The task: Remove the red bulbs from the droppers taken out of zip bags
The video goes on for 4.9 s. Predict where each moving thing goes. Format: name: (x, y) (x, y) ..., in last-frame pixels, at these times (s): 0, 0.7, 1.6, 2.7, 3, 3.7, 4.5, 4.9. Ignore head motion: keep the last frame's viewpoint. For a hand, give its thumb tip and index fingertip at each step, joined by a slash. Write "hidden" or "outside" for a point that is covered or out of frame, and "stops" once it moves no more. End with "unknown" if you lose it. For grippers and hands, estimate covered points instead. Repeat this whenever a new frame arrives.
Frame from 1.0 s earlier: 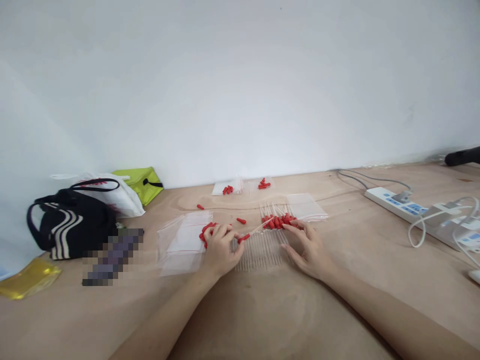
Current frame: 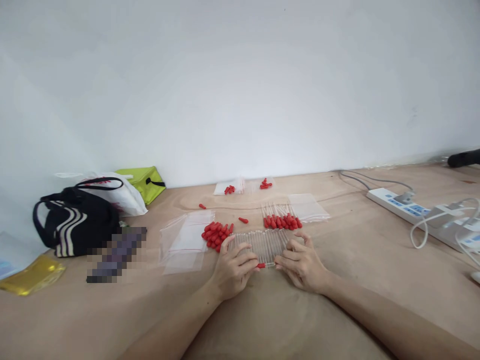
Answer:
red rubber bulb: (260, 266) (231, 259) (225, 221) hidden hidden hidden hidden hidden
clear glass dropper tube: (273, 265) (292, 241) (290, 249) hidden hidden hidden hidden hidden
red rubber bulb: hidden hidden (265, 222) (265, 221) (259, 218) (262, 256) (263, 267) (245, 257)
clear glass dropper tube: hidden hidden (263, 210) (262, 209) (259, 207) (277, 256) (275, 265) (294, 245)
left hand: (259, 265)/(260, 267) (230, 259)/(236, 258) (227, 212)/(225, 221) (268, 223)/(266, 224) (256, 222)/(255, 224) (254, 258)/(260, 255) (258, 264)/(259, 270) (237, 257)/(242, 258)
right hand: (279, 264)/(275, 265) (298, 243)/(294, 247) (291, 244)/(287, 240) (293, 236)/(291, 239) (294, 237)/(290, 236) (281, 254)/(274, 254) (279, 264)/(276, 265) (296, 242)/(293, 246)

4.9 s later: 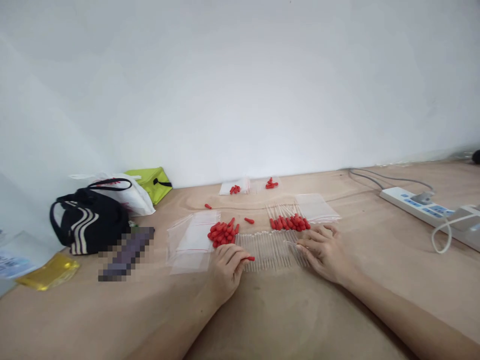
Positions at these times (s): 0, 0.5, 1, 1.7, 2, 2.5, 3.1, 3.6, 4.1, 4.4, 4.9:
red rubber bulb: (251, 259) (232, 220) hidden hidden hidden hidden hidden hidden hidden hidden hidden
clear glass dropper tube: (301, 247) (308, 240) (302, 250) hidden hidden hidden hidden hidden hidden hidden hidden
red rubber bulb: hidden (272, 224) (272, 224) (271, 223) (249, 223) (266, 267) (267, 273) (233, 257) (217, 214) (218, 216) hidden
clear glass dropper tube: hidden (269, 212) (269, 212) (268, 210) (260, 214) (281, 266) (280, 272) (286, 239) (288, 248) hidden hidden
left hand: (243, 259)/(248, 259) (236, 219)/(233, 215) (255, 216)/(251, 221) (268, 217)/(262, 221) (248, 225)/(248, 227) (265, 266)/(260, 271) (267, 273)/(266, 279) (227, 260)/(235, 253) (223, 214)/(219, 212) (223, 211)/(221, 217) (266, 222)/(262, 224)
right hand: (304, 244)/(300, 248) (313, 240)/(311, 241) (307, 243)/(301, 240) (304, 242)/(298, 238) (303, 242)/(299, 230) (282, 267)/(275, 255) (285, 270)/(281, 272) (297, 248)/(287, 242) (291, 246)/(285, 244) (279, 264)/(279, 244) (284, 252)/(284, 239)

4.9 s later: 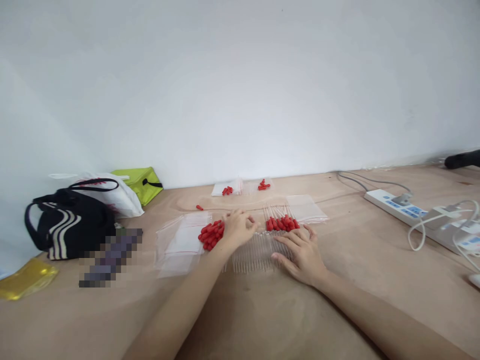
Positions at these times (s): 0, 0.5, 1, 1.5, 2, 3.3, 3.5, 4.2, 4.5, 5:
red rubber bulb: (269, 225) (260, 222) (251, 264) (253, 273) (251, 280) hidden hidden hidden hidden hidden
clear glass dropper tube: (265, 213) (265, 211) (268, 262) (267, 272) (265, 276) (273, 252) hidden hidden hidden hidden
red rubber bulb: hidden hidden hidden hidden hidden (268, 226) (268, 226) (256, 228) (246, 258) (254, 266)
clear glass dropper tube: hidden hidden hidden hidden hidden (264, 214) (264, 214) (268, 218) (262, 250) (267, 265)
left hand: (258, 223)/(253, 225) (261, 224)/(257, 226) (246, 265)/(247, 264) (254, 273)/(256, 276) (248, 277)/(251, 285) (218, 216)/(216, 219) (256, 227)/(252, 227) (253, 234)/(251, 233) (241, 261)/(239, 260) (257, 270)/(260, 260)
right hand: (275, 253)/(274, 240) (283, 242)/(280, 237) (271, 265)/(266, 251) (274, 270)/(269, 270) (276, 274)/(273, 275) (271, 262)/(272, 242) (280, 245)/(280, 239) (285, 244)/(282, 229) (273, 264)/(268, 241) (273, 266)/(268, 262)

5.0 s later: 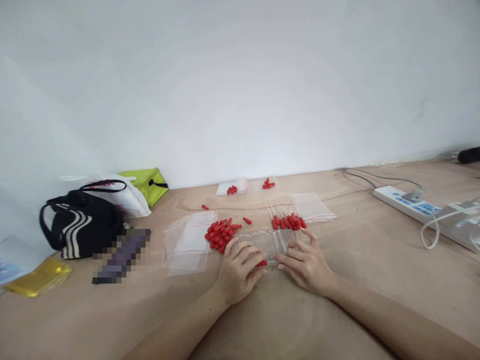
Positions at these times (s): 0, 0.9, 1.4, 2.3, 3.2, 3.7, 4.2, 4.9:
red rubber bulb: (262, 264) (207, 214) (212, 218) hidden hidden hidden hidden hidden
clear glass dropper tube: (275, 263) (292, 235) (287, 248) hidden hidden hidden hidden hidden
red rubber bulb: hidden hidden (274, 224) (268, 217) (265, 268) (250, 267) (208, 217) (226, 222)
clear glass dropper tube: hidden hidden (270, 213) (269, 208) (276, 268) (288, 262) (286, 240) (282, 250)
left hand: (265, 268)/(267, 258) (207, 218)/(206, 212) (218, 216)/(217, 216) (269, 218)/(265, 225) (268, 272)/(267, 268) (247, 268)/(249, 273) (207, 219)/(203, 214) (234, 218)/(233, 219)
right hand: (281, 264)/(276, 260) (297, 239)/(289, 235) (282, 257)/(282, 241) (294, 238)/(290, 237) (281, 268)/(275, 264) (294, 263)/(289, 264) (290, 243)/(286, 245) (278, 263)/(278, 244)

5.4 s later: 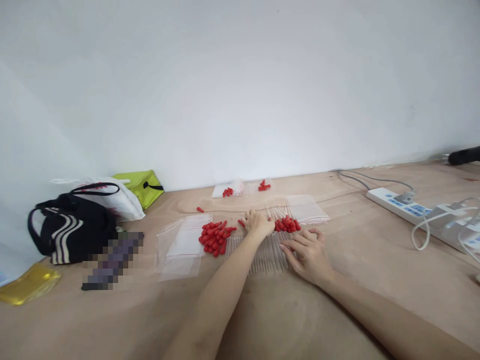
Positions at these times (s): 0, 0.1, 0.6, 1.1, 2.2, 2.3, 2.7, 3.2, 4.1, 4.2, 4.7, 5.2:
red rubber bulb: (271, 220) (268, 219) (244, 258) (258, 275) (199, 222) (196, 224) (194, 221) hidden hidden hidden hidden hidden
clear glass dropper tube: (268, 210) (267, 209) (262, 251) (269, 274) (287, 236) (286, 239) (285, 249) hidden hidden hidden hidden hidden
red rubber bulb: hidden hidden hidden hidden hidden hidden (277, 227) (278, 225) (255, 263) (256, 267) (258, 278) (187, 232)
clear glass dropper tube: hidden hidden hidden hidden hidden hidden (274, 216) (274, 213) (271, 258) (273, 262) (271, 276) (300, 237)
left hand: (273, 217)/(266, 222) (268, 216)/(263, 220) (245, 259)/(243, 262) (260, 276)/(260, 273) (198, 225)/(195, 220) (202, 224)/(199, 224) (199, 220)/(199, 221) (286, 231)/(277, 229) (250, 265)/(252, 263) (251, 269)/(253, 267) (255, 277)/(257, 280) (190, 232)/(190, 227)
right hand: (285, 245)/(284, 249) (285, 244)/(283, 248) (275, 264)/(274, 235) (274, 272)/(271, 271) (293, 241)/(286, 238) (293, 241)/(285, 238) (280, 253)/(281, 242) (294, 236)/(292, 242) (278, 264)/(272, 242) (277, 266)/(268, 255) (279, 274)/(276, 274) (305, 240)/(300, 237)

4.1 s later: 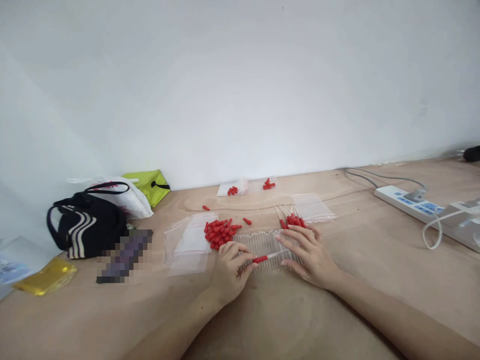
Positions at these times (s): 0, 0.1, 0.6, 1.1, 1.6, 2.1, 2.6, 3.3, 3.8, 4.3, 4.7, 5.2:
red rubber bulb: (260, 259) (262, 263) (264, 274) (194, 228) (200, 232) (200, 232) (200, 232) (200, 232) (200, 232) (200, 232) hidden hidden
clear glass dropper tube: (276, 254) (278, 259) (277, 272) (305, 235) (304, 238) (304, 245) hidden hidden hidden hidden hidden hidden
red rubber bulb: hidden hidden hidden hidden (283, 224) (283, 222) (280, 221) (264, 276) (226, 263) (196, 236) (200, 236) (200, 236)
clear glass dropper tube: hidden hidden hidden hidden (279, 212) (279, 211) (287, 209) (276, 275) (303, 249) (312, 234) (307, 244) (308, 245)
left hand: (256, 261)/(258, 259) (257, 265)/(259, 263) (261, 272)/(262, 275) (197, 229)/(196, 224) (200, 222)/(199, 222) (293, 226)/(286, 223) (279, 224)/(277, 228) (262, 276)/(262, 281) (226, 266)/(232, 266) (204, 232)/(198, 228) (261, 229)/(259, 233) (302, 218)/(295, 223)
right hand: (283, 261)/(278, 239) (282, 263)/(274, 251) (285, 270)/(281, 270) (310, 237)/(305, 235) (309, 236)/(307, 237) (305, 234)/(311, 244) (306, 231)/(306, 225) (281, 274)/(277, 274) (303, 252)/(298, 254) (323, 238)/(318, 239) (308, 244)/(303, 242) (312, 233)/(308, 237)

